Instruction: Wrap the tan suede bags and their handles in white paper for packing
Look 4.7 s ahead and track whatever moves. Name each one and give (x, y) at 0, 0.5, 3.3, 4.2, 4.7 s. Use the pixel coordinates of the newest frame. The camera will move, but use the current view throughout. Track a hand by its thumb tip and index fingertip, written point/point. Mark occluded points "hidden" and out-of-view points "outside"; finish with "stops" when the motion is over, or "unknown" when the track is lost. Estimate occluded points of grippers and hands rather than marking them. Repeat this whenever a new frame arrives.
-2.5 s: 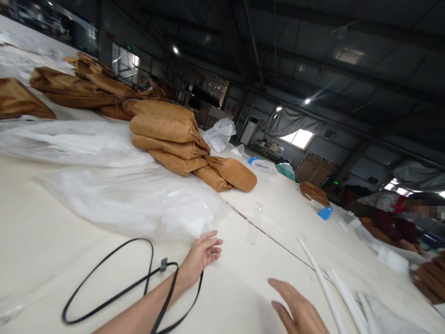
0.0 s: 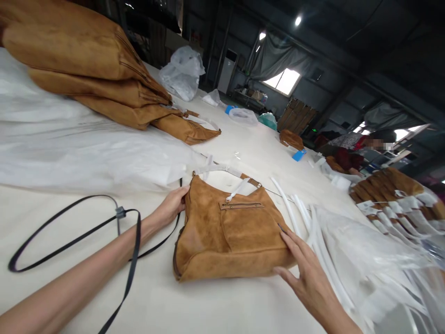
tan suede shoulder bag: (233, 232) (229, 236) (238, 267) (231, 298) (231, 298)
black strap with buckle: (104, 227) (104, 227) (104, 227) (130, 173) (132, 146)
left hand: (193, 188)/(195, 190) (208, 183)/(210, 182) (197, 286)/(202, 275) (245, 147)/(247, 147) (267, 197)/(266, 199)
right hand: (281, 263)/(282, 236) (271, 258)/(274, 260) outside/(283, 301) outside/(247, 297) (159, 171)/(153, 157)

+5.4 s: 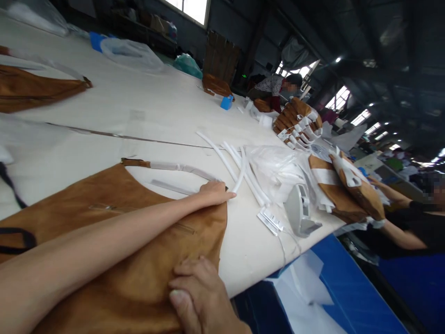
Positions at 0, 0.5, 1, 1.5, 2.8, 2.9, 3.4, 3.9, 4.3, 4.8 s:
tan suede shoulder bag: (129, 255) (143, 246) (137, 249) (119, 244) (119, 244) (119, 244) (121, 239) (122, 239) (117, 234) (117, 239)
white barcode hang tag: (269, 222) (269, 222) (266, 221) (239, 206) (228, 227) (229, 225) (237, 221) (239, 221) (236, 216) (230, 213)
left hand: (235, 197)/(223, 196) (231, 194)/(230, 196) (240, 193)/(238, 193) (244, 212)/(244, 201) (244, 195)/(237, 202) (244, 194)/(236, 201) (229, 183)/(223, 188) (228, 184)/(226, 188) (222, 180)/(225, 183) (223, 180)/(227, 187)
right hand: (177, 296)/(170, 282) (282, 243)/(281, 242) (274, 211)/(274, 215) (247, 198)/(248, 202) (239, 203)/(237, 198) (238, 202)/(236, 201) (242, 202)/(240, 208) (240, 198)/(238, 202) (233, 192)/(231, 195) (228, 185)/(227, 192)

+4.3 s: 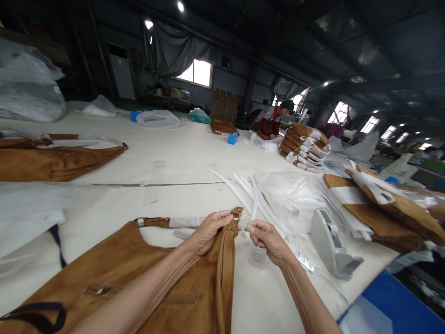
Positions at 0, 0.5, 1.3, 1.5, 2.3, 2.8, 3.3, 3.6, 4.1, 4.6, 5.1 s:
white barcode hang tag: (257, 256) (249, 253) (246, 256) (246, 261) (249, 250) (247, 233) (247, 233) (248, 236) (251, 243) (251, 246) (249, 246)
left hand: (236, 217)/(240, 219) (237, 217)/(242, 223) (236, 217)/(233, 219) (237, 217)/(232, 217) (237, 214)/(238, 220) (239, 211)/(240, 216) (239, 207)/(239, 212) (250, 219)/(247, 224) (246, 226)/(244, 224) (241, 230)/(241, 235) (245, 217)/(244, 224)
right hand: (248, 228)/(248, 232) (242, 221)/(243, 229) (242, 220)/(244, 229) (244, 221)/(246, 228) (245, 226)/(248, 231) (249, 221)/(246, 218) (250, 217)/(251, 223) (251, 216)/(252, 220) (255, 221)/(256, 225) (252, 228)/(251, 229) (250, 224)/(248, 229)

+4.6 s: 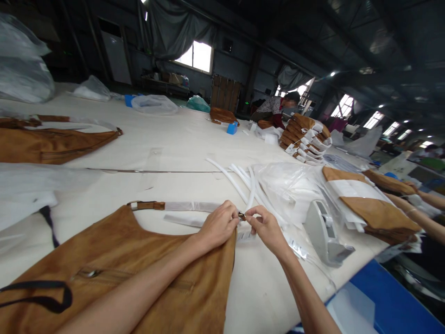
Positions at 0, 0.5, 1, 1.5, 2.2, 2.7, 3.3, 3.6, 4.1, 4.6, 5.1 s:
tan suede shoulder bag: (132, 278) (133, 276) (133, 281) (133, 278) (134, 279) (133, 282) (133, 280) (135, 281) (136, 283) (135, 277) (142, 277)
white barcode hang tag: (245, 234) (243, 234) (243, 243) (242, 237) (242, 236) (243, 236) (249, 236) (256, 240) (251, 247) (252, 236) (243, 233)
left hand: (235, 219)/(235, 223) (239, 205)/(239, 212) (234, 217)/(233, 218) (239, 209)/(235, 216) (243, 221)/(242, 218) (242, 218)/(241, 221) (241, 206)/(239, 210) (246, 213)/(248, 210) (241, 228)/(253, 209) (240, 220)/(244, 205) (240, 215)/(241, 200)
right hand: (247, 217)/(246, 218) (244, 212)/(243, 218) (245, 213)/(245, 218) (247, 220)/(243, 215) (246, 214)/(245, 219) (249, 213)/(248, 219) (248, 243)/(251, 251) (260, 250)/(259, 254) (252, 256)/(249, 261) (255, 243)/(251, 248) (252, 240)/(243, 243)

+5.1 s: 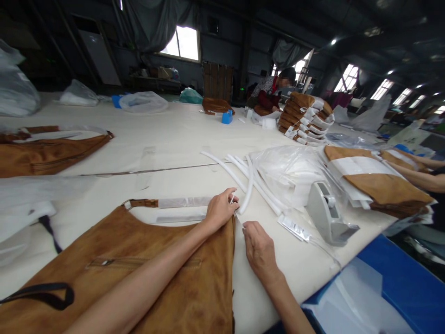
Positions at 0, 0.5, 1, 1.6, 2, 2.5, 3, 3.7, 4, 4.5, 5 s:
tan suede shoulder bag: (143, 274) (142, 270) (142, 267) (143, 267) (137, 272) (138, 272) (149, 270) (141, 271) (141, 269) (124, 271) (150, 241)
white barcode hang tag: (241, 223) (242, 201) (232, 206) (232, 204) (234, 201) (242, 233) (264, 237) (229, 240) stops
left hand: (237, 205)/(237, 190) (236, 194)/(239, 186) (237, 197)/(240, 187) (230, 202)/(241, 189) (229, 193)/(233, 181) (233, 199)/(243, 192) (220, 197)/(227, 198) (220, 192)/(224, 188) (239, 204)/(231, 218) (228, 219)/(227, 231) (230, 215)/(229, 223)
right hand: (250, 229)/(241, 233) (248, 194)/(247, 200) (234, 194)/(234, 198) (239, 193)/(240, 194) (246, 205)/(251, 204) (244, 231)/(245, 222) (264, 232)/(267, 234) (224, 233)/(227, 237) (227, 237)/(226, 236) (207, 255)/(206, 240) (257, 240)/(253, 252)

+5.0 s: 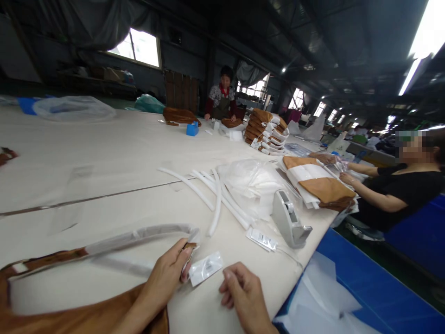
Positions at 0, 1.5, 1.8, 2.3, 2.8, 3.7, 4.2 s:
tan suede shoulder bag: (70, 315) outside outside outside outside outside outside
white wrapping paper strip: hidden hidden (201, 248) (202, 241) (194, 252) (178, 251) (180, 242)
left hand: (195, 246)/(195, 255) (188, 246)/(194, 248) (184, 244)/(192, 242) (185, 245)/(190, 239) (183, 243)/(185, 244) (168, 253)/(170, 244) (182, 247)/(174, 247)

